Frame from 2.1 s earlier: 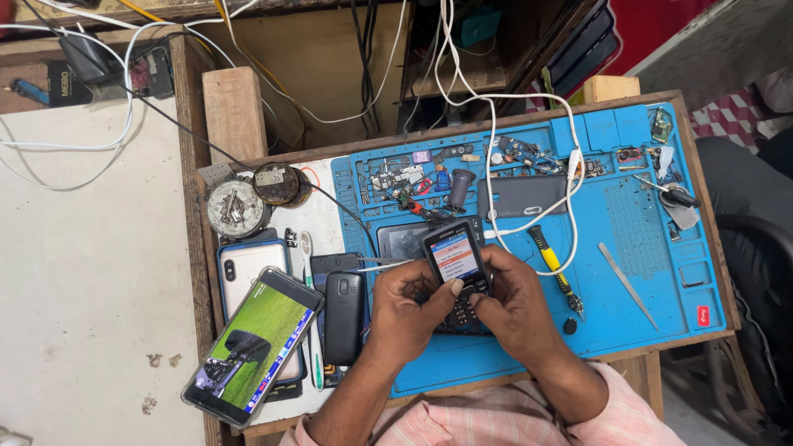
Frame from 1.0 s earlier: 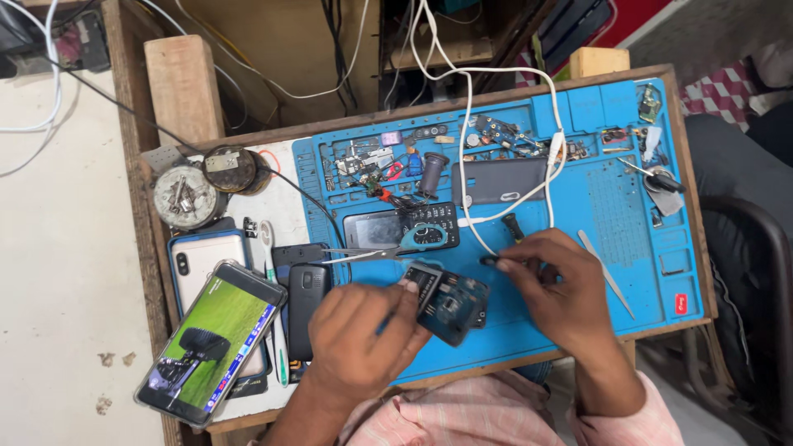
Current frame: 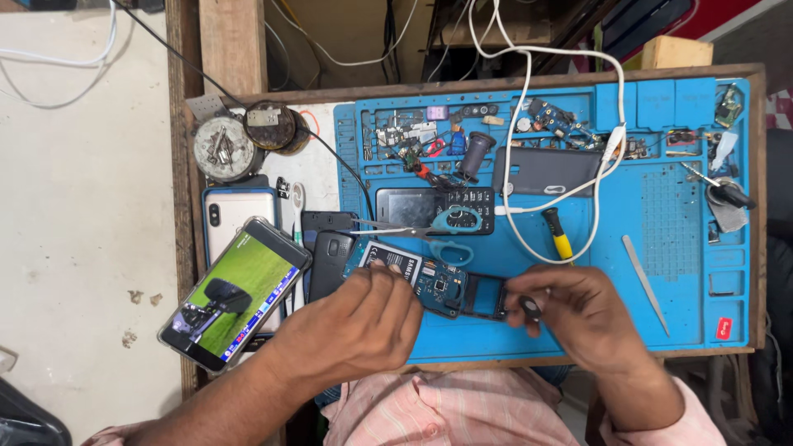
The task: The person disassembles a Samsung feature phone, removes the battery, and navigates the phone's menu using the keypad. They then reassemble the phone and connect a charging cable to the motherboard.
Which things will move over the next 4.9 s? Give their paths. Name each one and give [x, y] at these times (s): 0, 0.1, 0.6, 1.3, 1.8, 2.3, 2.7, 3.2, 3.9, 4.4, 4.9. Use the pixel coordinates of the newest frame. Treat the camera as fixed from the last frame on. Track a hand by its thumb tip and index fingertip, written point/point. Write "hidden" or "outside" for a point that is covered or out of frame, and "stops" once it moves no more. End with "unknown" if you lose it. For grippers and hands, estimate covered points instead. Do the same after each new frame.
small oval phone speaker: [530, 306] [520, 312] [506, 288] hidden hidden hidden hidden hidden hidden hidden hidden
left hand: [394, 306]/[382, 291] [398, 310]/[386, 293] [409, 313]/[394, 298] [418, 309]/[398, 296] [412, 307]/[391, 296] [412, 305]/[391, 294] [412, 305]/[391, 289] [412, 303]/[389, 288] [409, 300]/[389, 283] [406, 296]/[387, 284] [412, 300]/[390, 283]
right hand: [531, 301]/[515, 287] [514, 309]/[504, 287] [510, 269]/[504, 256] [493, 276]/[490, 256] [479, 278]/[470, 267] [481, 293]/[466, 286] [473, 283]/[474, 277] [458, 293]/[464, 283] [479, 280]/[485, 272] [492, 276]/[492, 265] [476, 289]/[479, 276]

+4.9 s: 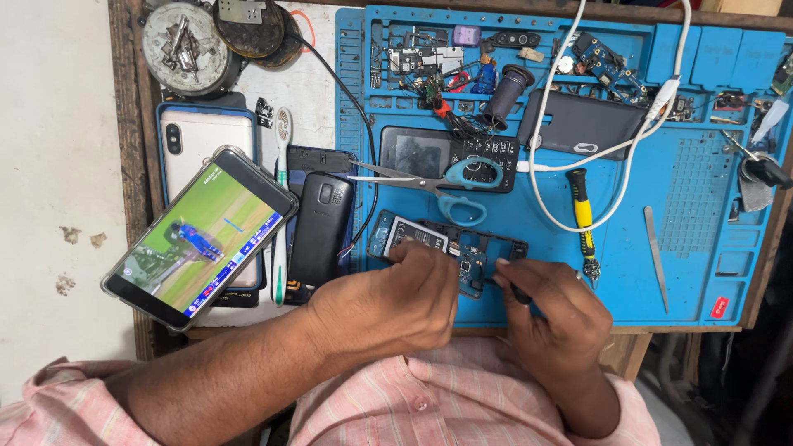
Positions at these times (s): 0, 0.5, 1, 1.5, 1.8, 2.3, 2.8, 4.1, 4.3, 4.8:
black Samsung feature phone: [429, 250] [436, 258] [487, 275] [455, 255] [474, 265] [476, 260] [481, 248] [485, 288] [496, 282] [507, 289]
left hand: [427, 287]/[403, 265] [436, 297]/[413, 271] [447, 313]/[434, 299] [443, 281]/[409, 294] [468, 288]/[434, 301] [468, 279]/[439, 293] [468, 284]/[444, 280] [451, 304]/[456, 283] [466, 327]/[469, 285] [475, 325]/[481, 287]
right hand: [500, 276]/[507, 263] [499, 295]/[503, 279] [582, 284]/[577, 269] [569, 265]/[562, 251] [509, 287]/[503, 264] [497, 280]/[498, 266] [542, 264]/[551, 239] [476, 328]/[497, 242] [492, 321]/[503, 236] [501, 331]/[513, 243]

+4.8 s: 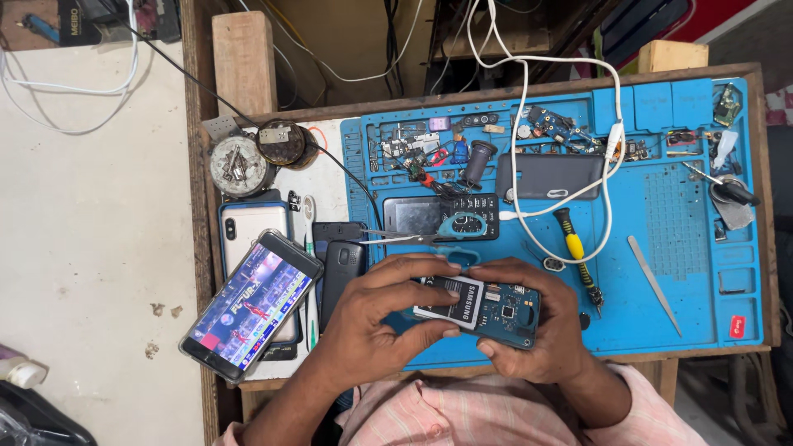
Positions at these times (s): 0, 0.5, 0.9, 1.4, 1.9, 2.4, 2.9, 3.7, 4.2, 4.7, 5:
black Samsung feature phone: [477, 306] [477, 304] [471, 293] [477, 298] [405, 263] [413, 273] [415, 310] [419, 308] [425, 308] [431, 303] [434, 298]
white charging cable: [616, 138] [616, 138] [616, 138] [616, 138] [616, 138] [629, 148] [621, 162] [605, 162] stops
left hand: [453, 335]/[451, 302] [460, 336]/[455, 305] [452, 320]/[452, 298] [450, 313]/[452, 294] [407, 273]/[392, 277] [412, 277]/[404, 270] [402, 307]/[412, 282] [413, 307]/[417, 283] [420, 309]/[425, 284] [429, 305]/[405, 310] [431, 303]/[424, 262]
right hand: [482, 344]/[481, 272] [482, 340]/[477, 272] [467, 328]/[476, 264] [459, 325]/[466, 266] [612, 186]/[638, 152] [617, 167]/[641, 139] [474, 290]/[475, 279] [462, 288]/[462, 282] [472, 290]/[468, 282] [478, 280]/[475, 275] [483, 271]/[479, 260]

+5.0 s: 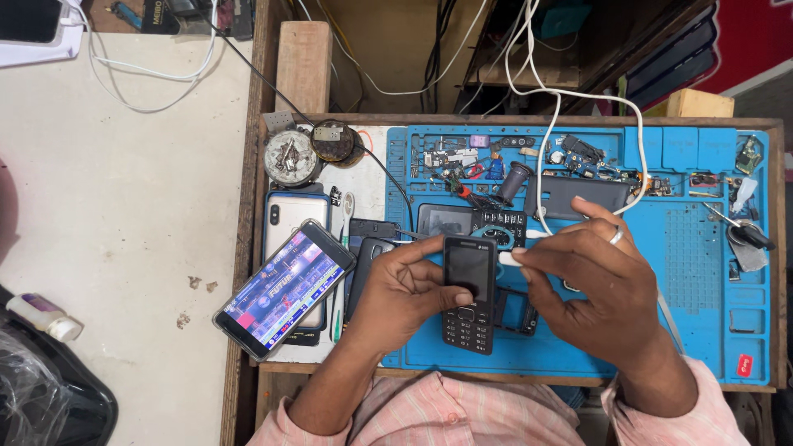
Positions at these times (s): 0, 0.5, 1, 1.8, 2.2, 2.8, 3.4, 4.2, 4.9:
black Samsung feature phone: [468, 294] [468, 294] [476, 281] [486, 294] [491, 293] [500, 285] [493, 282] [488, 284] [480, 280]
white charging cable: [644, 181] [644, 185] [655, 177] [603, 247] [598, 242] [600, 238] [605, 236] [594, 237] [580, 238]
left hand: [465, 298]/[462, 259] [465, 300]/[463, 227] [475, 288]/[465, 219] [480, 322]/[479, 315] [483, 331]/[486, 322] [473, 296]/[482, 248] [467, 299]/[476, 251] [461, 301]/[457, 265] [469, 311]/[456, 269]
right hand: [522, 269]/[522, 256] [519, 275]/[522, 268] [532, 271]/[542, 263] [527, 373]/[489, 235] [519, 375]/[480, 228] [513, 361]/[492, 223] [510, 359]/[494, 224] [501, 358]/[491, 220] [490, 357]/[488, 223]

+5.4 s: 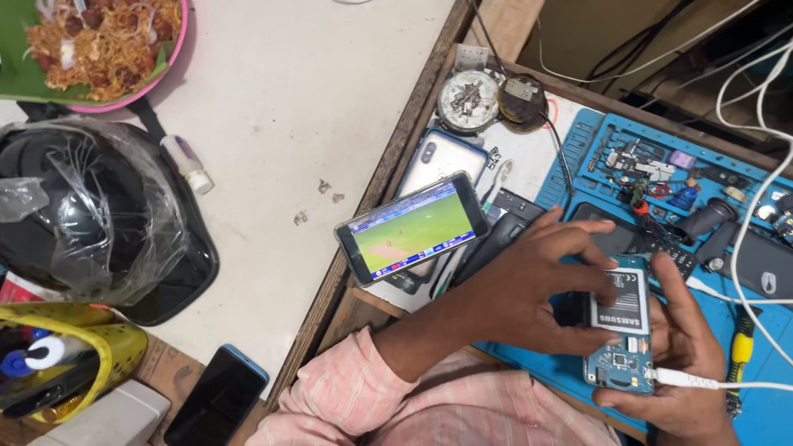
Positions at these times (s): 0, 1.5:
black Samsung feature phone: [619, 322] [621, 300]
white charging cable: [741, 279] outside
left hand: [600, 351]/[602, 308] [575, 274]/[627, 286]
right hand: [599, 392]/[666, 261] [657, 312]/[665, 289]

